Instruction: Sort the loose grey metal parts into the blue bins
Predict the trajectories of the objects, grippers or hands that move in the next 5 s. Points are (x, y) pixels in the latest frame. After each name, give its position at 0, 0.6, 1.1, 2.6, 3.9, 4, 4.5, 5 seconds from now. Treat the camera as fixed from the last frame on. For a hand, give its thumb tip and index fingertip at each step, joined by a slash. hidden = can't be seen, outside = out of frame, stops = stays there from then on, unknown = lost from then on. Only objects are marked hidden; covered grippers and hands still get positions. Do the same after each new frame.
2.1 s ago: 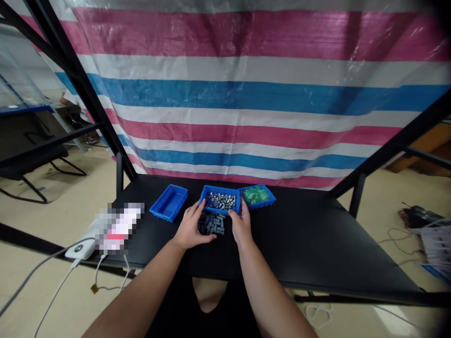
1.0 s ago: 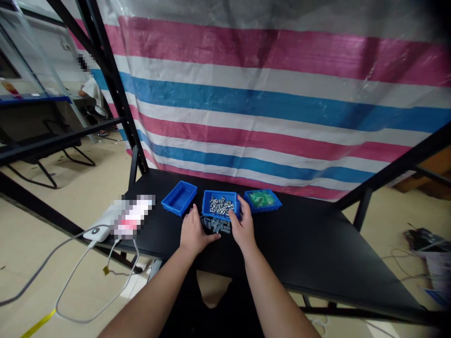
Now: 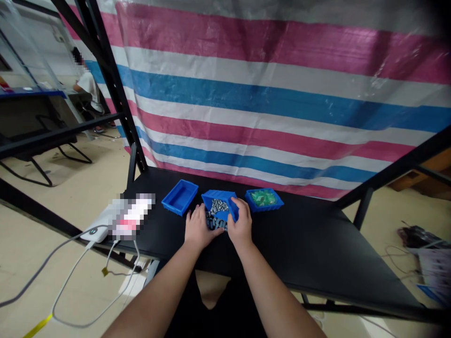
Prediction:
blue plastic bin: (221, 205) (231, 203) (249, 208) (220, 186) stops
left hand: (222, 229)/(205, 204) (222, 227)/(213, 207) (223, 227)/(222, 211) (213, 222)/(219, 217) (221, 223)/(219, 202) (222, 223)/(222, 205) (220, 217)/(224, 207) (219, 212)/(223, 210)
right hand: (233, 214)/(232, 199) (241, 215)/(241, 201) (255, 223)/(259, 215) (224, 220)/(229, 204) (217, 231)/(221, 206) (217, 232)/(219, 208) (221, 223)/(221, 206) (222, 219)/(222, 207)

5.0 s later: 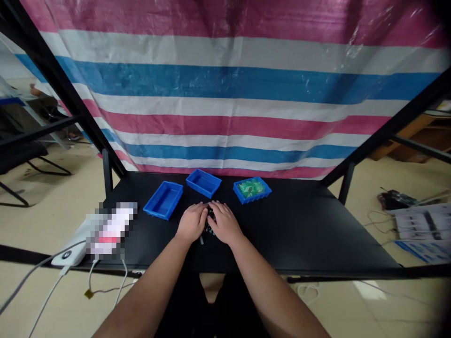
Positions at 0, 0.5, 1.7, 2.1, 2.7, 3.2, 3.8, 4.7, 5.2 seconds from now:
left hand: (206, 210)/(210, 207) (202, 208)/(207, 203) (196, 232)/(190, 212) (203, 234)/(200, 214) (208, 231)/(204, 211) (215, 219)/(222, 208) (204, 236)/(201, 203) (207, 206)/(209, 197) (195, 202)/(205, 206)
right hand: (210, 216)/(209, 204) (203, 232)/(208, 205) (212, 240)/(229, 213) (211, 235)/(222, 214) (209, 235)/(215, 214) (195, 245)/(197, 223) (210, 235)/(215, 206) (202, 233)/(209, 200) (203, 236)/(208, 206)

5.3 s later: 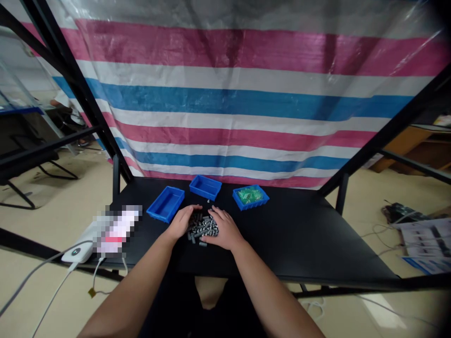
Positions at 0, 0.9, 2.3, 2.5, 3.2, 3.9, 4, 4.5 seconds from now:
pile of grey metal parts: (203, 228) (204, 237) (202, 236) (203, 235) (206, 239) (210, 238) stops
bunch of green packets: (250, 195) (250, 195) (250, 195) (250, 195) (250, 195) (250, 195) (250, 195) (259, 196)
left hand: (193, 208)/(202, 209) (203, 253)/(204, 218) (203, 255)/(206, 222) (203, 255)/(206, 222) (203, 253)/(206, 225) (197, 237)/(201, 223) stops
right hand: (202, 241)/(208, 211) (204, 258)/(203, 226) (208, 236)/(205, 217) (210, 250)/(208, 221) (206, 256)/(208, 226) (262, 204)/(268, 198) (261, 204)/(267, 199) (262, 207)/(269, 209)

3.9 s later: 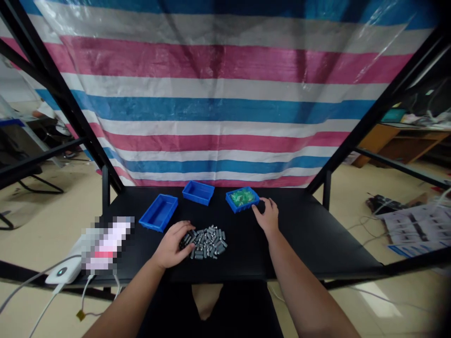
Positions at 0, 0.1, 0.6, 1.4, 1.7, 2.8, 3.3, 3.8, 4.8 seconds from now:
blue plastic bin: (242, 199) (243, 200) (252, 200) (268, 214) (267, 216) (267, 227) (287, 217) (231, 204) (231, 204)
blue plastic bin: (159, 212) (159, 212) (159, 212) (159, 212) (159, 212) (159, 212) (159, 212) (159, 212) (167, 195)
bunch of green packets: (242, 197) (243, 198) (251, 198) (265, 212) (261, 216) (246, 236) (250, 237) stops
left hand: (192, 245)/(196, 229) (192, 244)/(196, 229) (191, 242)/(194, 227) (194, 251)/(197, 244) (196, 251)/(198, 243) (237, 278)/(251, 254) (242, 280)/(249, 257) (238, 280)/(244, 260) (189, 209)/(191, 191)
right hand: (254, 206)/(260, 199) (253, 206)/(259, 200) (255, 209)/(261, 210) (267, 223)/(287, 213) unknown

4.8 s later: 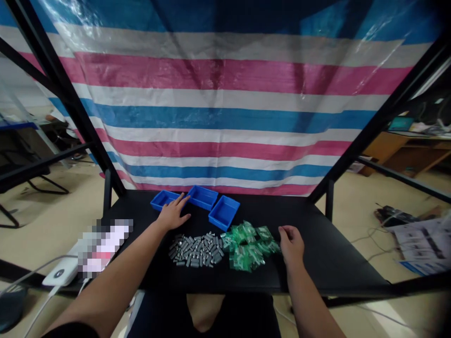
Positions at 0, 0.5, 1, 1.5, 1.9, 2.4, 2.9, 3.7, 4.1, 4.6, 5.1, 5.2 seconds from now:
blue plastic bin: (202, 197) (203, 203) (197, 204) (189, 203) (180, 200) (204, 207) stops
blue plastic bin: (224, 212) (224, 212) (222, 210) (234, 202) (251, 204) (233, 208) stops
blue plastic bin: (166, 200) (169, 199) (164, 203) (155, 205) (145, 206) (170, 206) stops
small green packet: hidden hidden hidden hidden hidden hidden hidden (284, 259) (257, 215) (225, 208) stops
small green packet: hidden hidden hidden hidden hidden hidden hidden (271, 231) (269, 230) (268, 229) (280, 208) (249, 203)
left hand: (187, 215)/(189, 197) (195, 209)/(195, 199) (192, 209)/(189, 208) (185, 209)/(180, 207) (178, 207)/(173, 206) (199, 213)/(195, 212) (199, 214)/(196, 211) (167, 246)/(166, 244) stops
right hand: (279, 227)/(281, 228) (280, 227)/(283, 228) (220, 224)/(215, 215) (235, 211)/(232, 203) (252, 213)/(247, 211) (226, 217)/(224, 216) (218, 213)/(223, 216) (288, 265)/(282, 254) (258, 220)/(256, 213) (267, 234)/(264, 221) (275, 218)/(276, 211) (252, 216)/(253, 207)

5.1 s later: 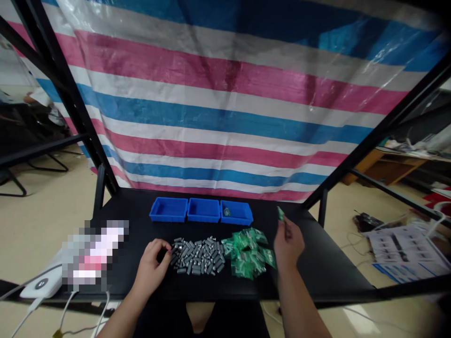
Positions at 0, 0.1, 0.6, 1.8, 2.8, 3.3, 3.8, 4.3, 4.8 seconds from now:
small green packet: (281, 215) (250, 208) (230, 213) hidden hidden hidden hidden hidden hidden
small green packet: (259, 237) (259, 237) (261, 237) (235, 215) hidden hidden hidden hidden hidden
small green packet: hidden hidden hidden hidden (253, 234) (261, 220) (239, 214) (239, 214) hidden
right hand: (277, 225)/(277, 218) (255, 222)/(255, 213) (263, 240)/(259, 234) (253, 228)/(249, 219) (261, 232)/(256, 229) (265, 224)/(261, 218) (253, 229)/(246, 221) (259, 217)/(251, 213) (242, 228)/(238, 222)

